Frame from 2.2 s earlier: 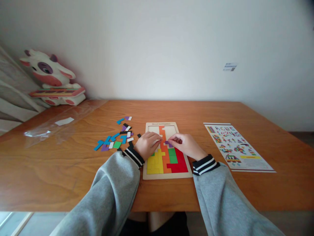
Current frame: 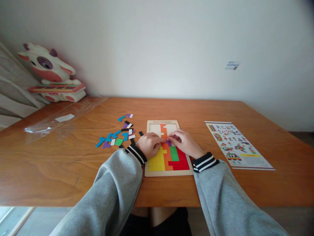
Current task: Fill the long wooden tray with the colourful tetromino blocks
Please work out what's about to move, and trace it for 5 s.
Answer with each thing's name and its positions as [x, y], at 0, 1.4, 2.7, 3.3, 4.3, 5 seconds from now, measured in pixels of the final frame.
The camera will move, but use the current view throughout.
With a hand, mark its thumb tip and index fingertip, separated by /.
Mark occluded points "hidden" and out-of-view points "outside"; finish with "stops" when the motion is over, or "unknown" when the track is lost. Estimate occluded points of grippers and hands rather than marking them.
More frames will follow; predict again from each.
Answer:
blue L-shaped block: [125, 136] hidden [122, 130] [162, 144] [173, 139] [171, 141]
left hand: [157, 143]/[166, 142] [140, 131]/[141, 129] [131, 131]/[126, 130] [166, 146]/[163, 135] [167, 150]/[168, 147] [167, 151]/[169, 147]
right hand: [170, 137]/[168, 138] [173, 133]/[171, 135] [181, 125]/[178, 127] [164, 143]/[164, 142] [173, 135]/[171, 135] [171, 139]/[170, 137]

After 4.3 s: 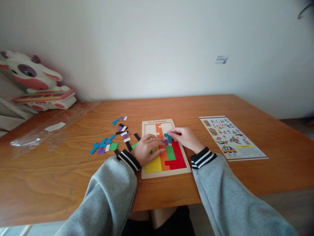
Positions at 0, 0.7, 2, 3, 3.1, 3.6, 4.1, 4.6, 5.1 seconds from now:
purple T-shaped block: [126, 136] [126, 136] [126, 136] [128, 135] [128, 135] [132, 136] [133, 138] [137, 141] [138, 142]
left hand: [163, 150]/[165, 146] [163, 151]/[166, 146] [164, 151]/[166, 148] [130, 135]/[130, 134] [131, 135]/[132, 134] [134, 136]/[136, 135] [132, 133]/[134, 131] [139, 143]/[141, 136] [138, 146]/[140, 139]

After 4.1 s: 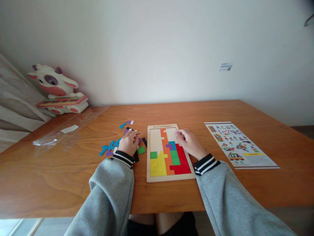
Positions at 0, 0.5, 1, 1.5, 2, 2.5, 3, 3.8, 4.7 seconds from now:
purple T-shaped block: [139, 142] [143, 145] [144, 145] [145, 144] [143, 145] [141, 137] [165, 146] [180, 143] hidden
left hand: [138, 137]/[140, 134] [144, 147]/[146, 140] [143, 149]/[146, 143] [143, 147]/[146, 139] [146, 146]/[148, 141] [146, 138]/[146, 137] [163, 147]/[163, 145] [159, 152]/[163, 152] [159, 152]/[163, 152]
right hand: [176, 134]/[175, 134] [176, 134]/[175, 134] [175, 135]/[174, 138] [175, 135]/[174, 139] [175, 134]/[174, 138] [175, 133]/[173, 135] [168, 144]/[167, 145] [181, 142]/[178, 143] [173, 141]/[175, 142]

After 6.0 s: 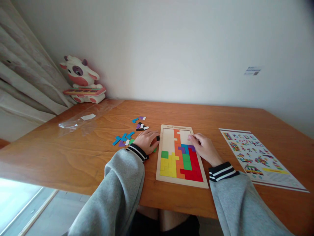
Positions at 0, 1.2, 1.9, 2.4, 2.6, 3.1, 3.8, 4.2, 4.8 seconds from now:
black bar block: [158, 138] [170, 139] [189, 139] [188, 143] [188, 144] stops
left hand: [156, 141]/[160, 135] [167, 139]/[167, 135] [169, 146]/[171, 145] [168, 144]/[170, 145] [169, 145]/[171, 145] [174, 147]/[176, 145] [175, 149]/[178, 147] stops
right hand: [189, 136]/[190, 143] [182, 143]/[180, 140] [192, 139]/[189, 140] [189, 142]/[187, 143] [189, 141]/[188, 143] [189, 140]/[189, 145] [188, 141]/[188, 143] [186, 145]/[186, 142] [186, 145]/[186, 143]

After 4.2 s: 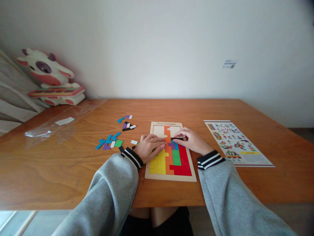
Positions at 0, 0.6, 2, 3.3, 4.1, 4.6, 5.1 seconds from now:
black bar block: [127, 129] [127, 129] hidden [129, 133] stops
black bar block: [127, 123] [127, 123] [127, 123] [126, 127] [126, 130] [128, 128] [131, 131]
small white block: [128, 125] [128, 125] [136, 129] [140, 132] stops
left hand: [163, 146]/[167, 145] [164, 147]/[168, 145] [134, 133]/[137, 126] [132, 135]/[134, 130] [132, 131]/[128, 129] [132, 131]/[131, 132] [132, 134]/[132, 132]
right hand: [174, 140]/[174, 138] [173, 140]/[174, 138] [177, 134]/[176, 137] [177, 133]/[176, 136] stops

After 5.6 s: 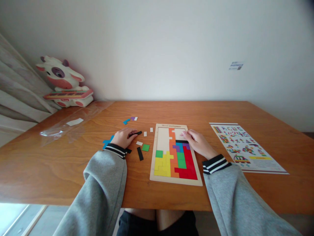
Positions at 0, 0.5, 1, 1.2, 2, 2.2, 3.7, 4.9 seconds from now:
long wooden puzzle tray: [174, 153] [174, 153] [174, 153] [174, 153] [170, 163] [170, 162] [170, 162] [165, 151]
black bar block: [136, 134] [137, 133] [136, 134] [137, 134] [152, 138] [157, 140] [178, 145] [172, 138]
black bar block: [137, 132] [137, 132] [136, 133] [136, 132] [151, 136] [156, 139] [158, 145] [152, 137]
left hand: [137, 135]/[137, 132] [138, 135]/[136, 131] [137, 135]/[137, 130] [139, 134]/[138, 131] [153, 139]/[153, 136] [158, 141]/[158, 139] [161, 145]/[163, 145] [153, 138]/[155, 137]
right hand: [183, 133]/[181, 137] [183, 133]/[183, 139] [183, 133]/[182, 139] [182, 134]/[182, 139] [177, 139]/[178, 148] [177, 138]/[177, 145] [183, 142]/[178, 144] [178, 154]/[176, 139]

